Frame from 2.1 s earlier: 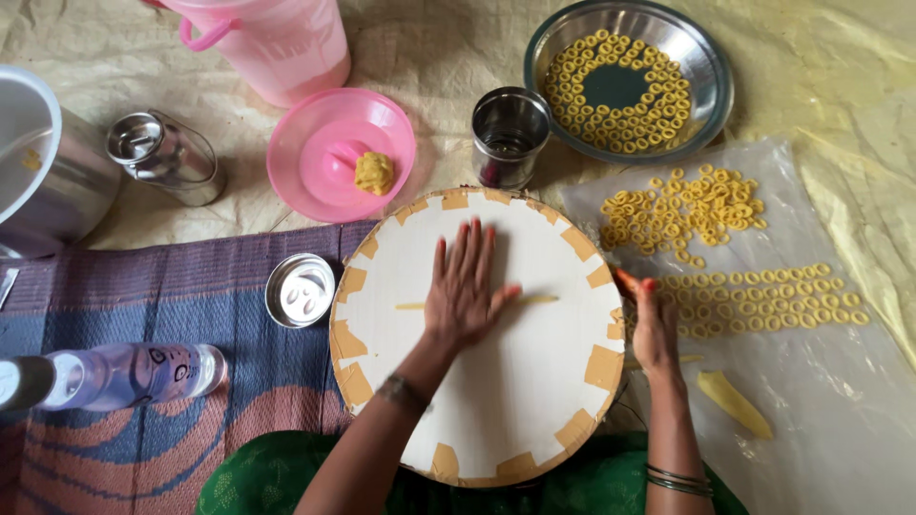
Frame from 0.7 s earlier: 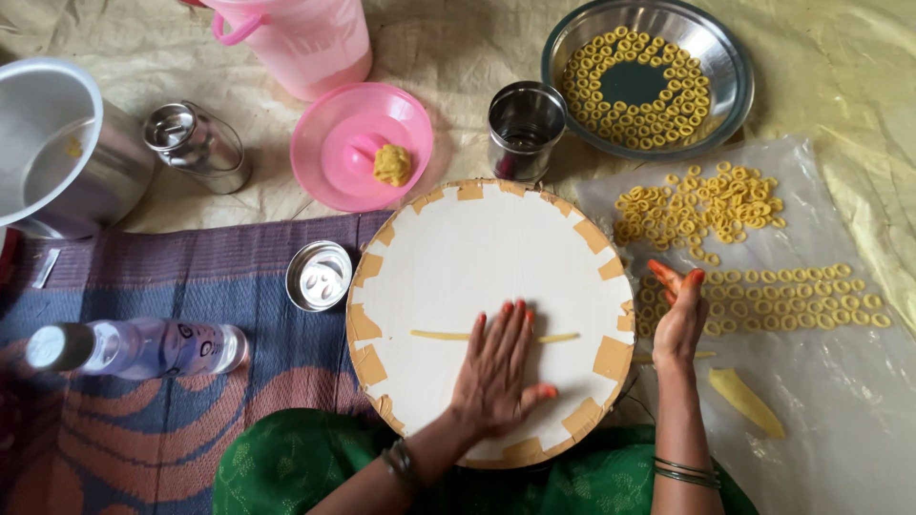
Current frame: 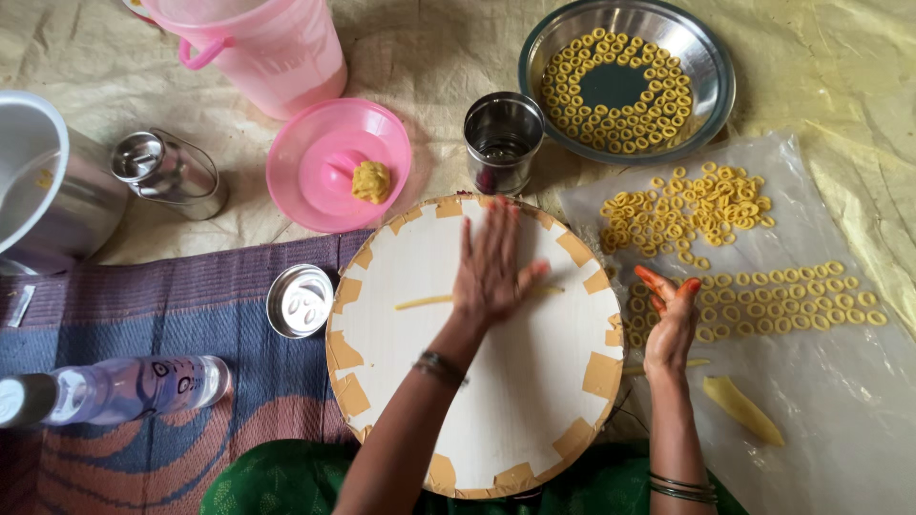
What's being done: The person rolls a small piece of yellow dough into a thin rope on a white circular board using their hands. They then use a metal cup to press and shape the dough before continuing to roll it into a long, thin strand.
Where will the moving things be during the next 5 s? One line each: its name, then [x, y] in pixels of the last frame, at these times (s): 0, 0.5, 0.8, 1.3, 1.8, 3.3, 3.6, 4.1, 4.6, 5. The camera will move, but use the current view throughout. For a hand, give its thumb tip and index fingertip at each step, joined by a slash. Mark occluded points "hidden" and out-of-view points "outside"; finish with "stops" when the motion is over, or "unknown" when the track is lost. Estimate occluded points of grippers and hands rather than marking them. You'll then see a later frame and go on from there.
thin yellow dough rope: [481, 295] [484, 363] [475, 312] [483, 342] [491, 308] [487, 312] [498, 353] [490, 277] [494, 351] [490, 318]
left hand: [549, 264]/[510, 207] [580, 414]/[546, 336] [567, 275]/[524, 222] [592, 370]/[564, 300] [597, 291]/[561, 234] [516, 311]/[478, 254] [522, 394]/[488, 323] [469, 218]/[423, 176] [493, 374]/[461, 308] [475, 293]/[432, 241]
right hand: [699, 284]/[641, 270] [698, 287]/[640, 272] [699, 290]/[640, 273] [704, 288]/[643, 268] [709, 289]/[649, 270] [746, 305]/[749, 289] [741, 301]/[743, 284] [726, 294]/[730, 272] stops

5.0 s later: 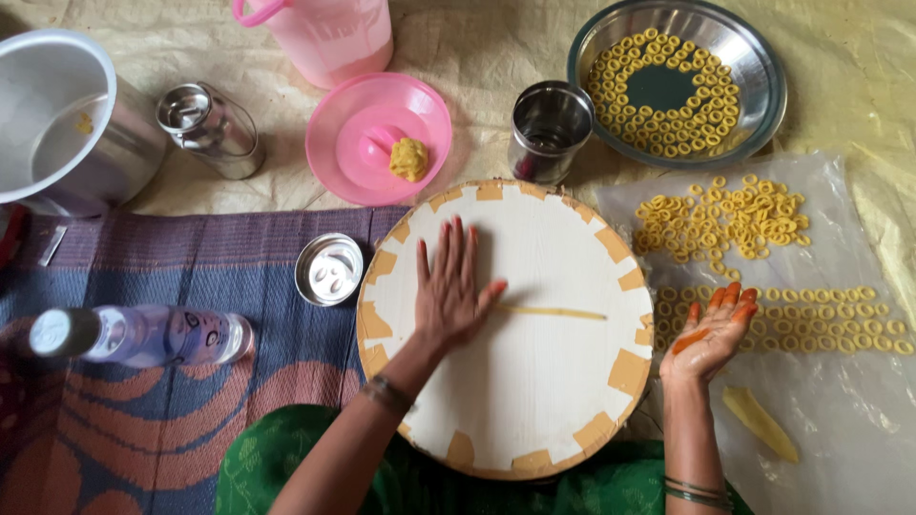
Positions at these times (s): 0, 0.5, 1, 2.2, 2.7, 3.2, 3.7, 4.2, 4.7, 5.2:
thin yellow dough rope: [515, 309] [512, 303] [509, 295] [508, 278] [505, 343] [510, 281] [513, 326] [517, 275] [518, 330] [518, 282]
left hand: [503, 282]/[466, 226] [506, 284]/[477, 223] [544, 278]/[505, 222] [600, 237]/[554, 185] [612, 416]/[586, 335] [625, 251]/[583, 197] [629, 374]/[607, 298] [561, 225]/[523, 171] [565, 344]/[540, 274] [522, 219]/[483, 169]

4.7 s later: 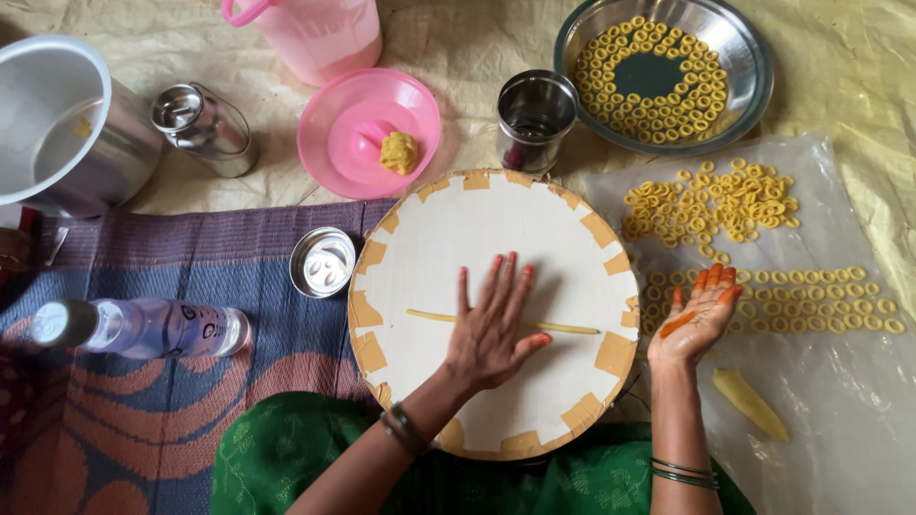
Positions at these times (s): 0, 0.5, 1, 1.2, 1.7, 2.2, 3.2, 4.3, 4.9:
thin yellow dough rope: [502, 322] [501, 275] [504, 259] [504, 259] [514, 284] [513, 298] [519, 311] [515, 288] [511, 350]
left hand: [548, 335]/[521, 266] [502, 211]/[462, 163] [316, 245]/[347, 224] [321, 222]/[367, 207] [303, 214]/[356, 193] [316, 208]/[368, 189] [319, 212]/[373, 193] [326, 214]/[373, 197] [330, 214]/[377, 201]
right hand: [742, 293]/[732, 266] [742, 294]/[734, 269] [727, 287]/[750, 258] [599, 278]/[640, 226] [437, 240]/[457, 194] [439, 271]/[457, 226] [414, 296]/[431, 244] [414, 226]/[423, 184] [461, 342]/[475, 289]

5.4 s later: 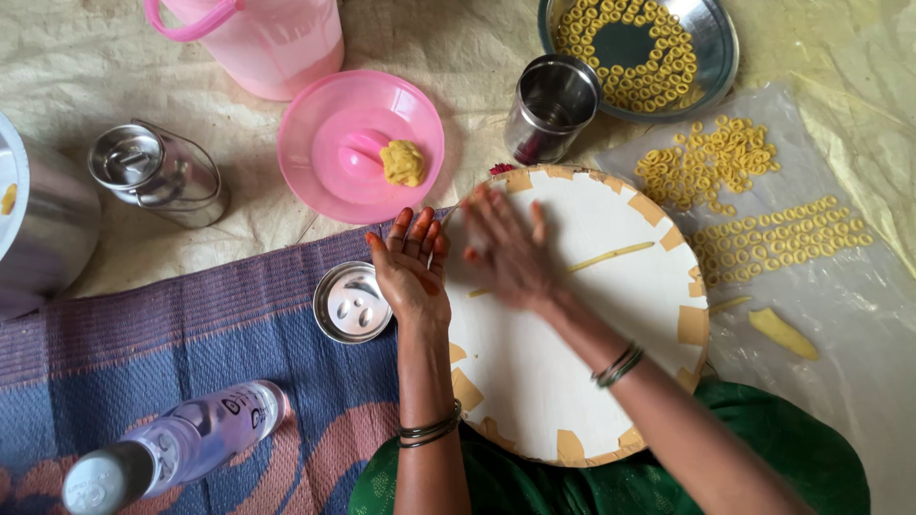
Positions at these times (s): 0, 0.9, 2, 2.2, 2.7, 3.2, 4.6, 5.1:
thin yellow dough rope: [563, 272] [561, 277] [566, 307] [568, 323] [556, 281] [574, 332] [559, 279] [574, 327]
left hand: [367, 238]/[409, 213] [370, 241]/[411, 214] [393, 227]/[429, 211] [395, 226]/[427, 214] [446, 237]/[430, 209] [426, 226]/[430, 212] [419, 225]/[423, 211] [416, 221]/[422, 207]
right hand: [465, 249]/[470, 199] [533, 207]/[535, 162] [592, 267]/[593, 220] [612, 306]/[612, 255] [571, 208]/[575, 166] [621, 313]/[619, 264] [574, 204]/[578, 163] [576, 315]/[574, 262]

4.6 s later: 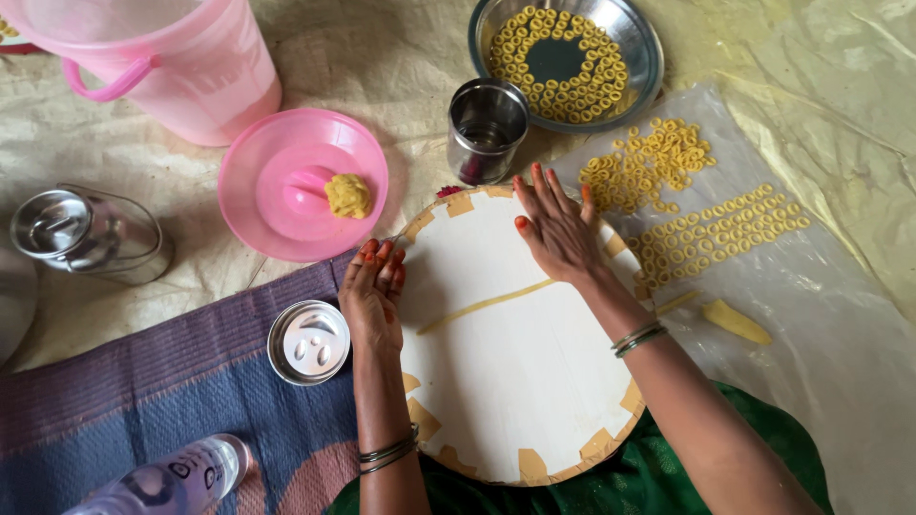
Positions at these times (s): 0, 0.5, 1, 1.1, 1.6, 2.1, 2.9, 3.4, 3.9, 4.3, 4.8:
thin yellow dough rope: [515, 295] [530, 343] [521, 299] [526, 312] [523, 299] [528, 334] [521, 321] [513, 297] [524, 338] [508, 295] [526, 344]
left hand: [368, 258]/[372, 242] [365, 255]/[371, 239] [347, 257]/[360, 238] [347, 256]/[358, 236] [340, 253]/[352, 233] [336, 257]/[350, 235] [334, 256]/[346, 234] [333, 258]/[344, 236] [326, 258]/[339, 236] [321, 261]/[333, 238] [316, 259]/[328, 237]
right hand: [520, 220]/[520, 179] [531, 331]/[524, 278] [452, 263]/[449, 215] [460, 300]/[455, 249] [438, 281]/[436, 230] [452, 361]/[446, 303] [427, 343]/[417, 289] [401, 287]/[395, 234] [425, 385]/[408, 332] [381, 275]/[378, 223] [413, 405]/[399, 346]

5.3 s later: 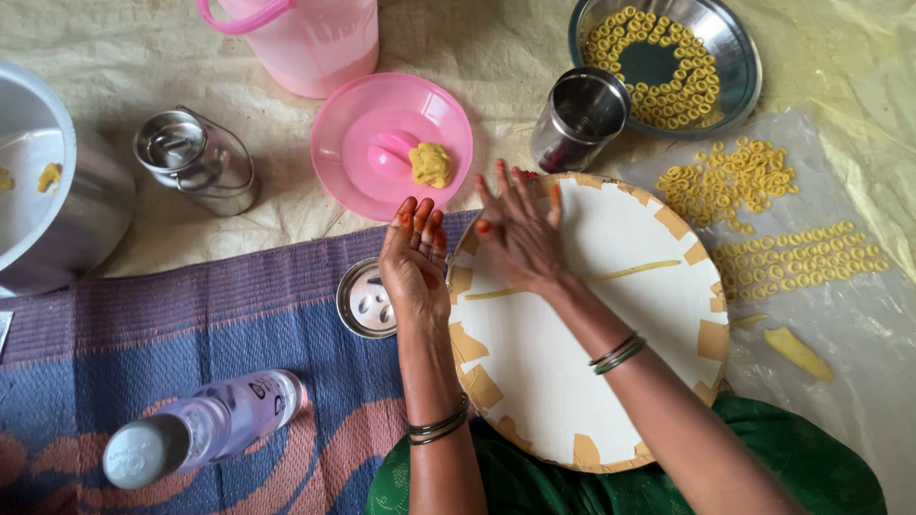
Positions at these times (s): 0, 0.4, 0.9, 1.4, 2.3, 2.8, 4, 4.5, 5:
thin yellow dough rope: [572, 280] [584, 333] [573, 275] [587, 332] [585, 324] [580, 296] [585, 305] [586, 331] [589, 331]
left hand: [399, 217]/[413, 201] [404, 219]/[414, 203] [405, 219]/[417, 204] [411, 221]/[421, 206] [427, 224]/[439, 211] [435, 222]/[448, 211] stops
right hand: [480, 218]/[480, 173] [525, 359]/[524, 302] [507, 219]/[509, 176] [570, 333]/[566, 283] [595, 312]/[595, 265] [588, 247]/[584, 206] [617, 264]/[618, 220] [566, 297]/[569, 248] [570, 300]/[567, 253]

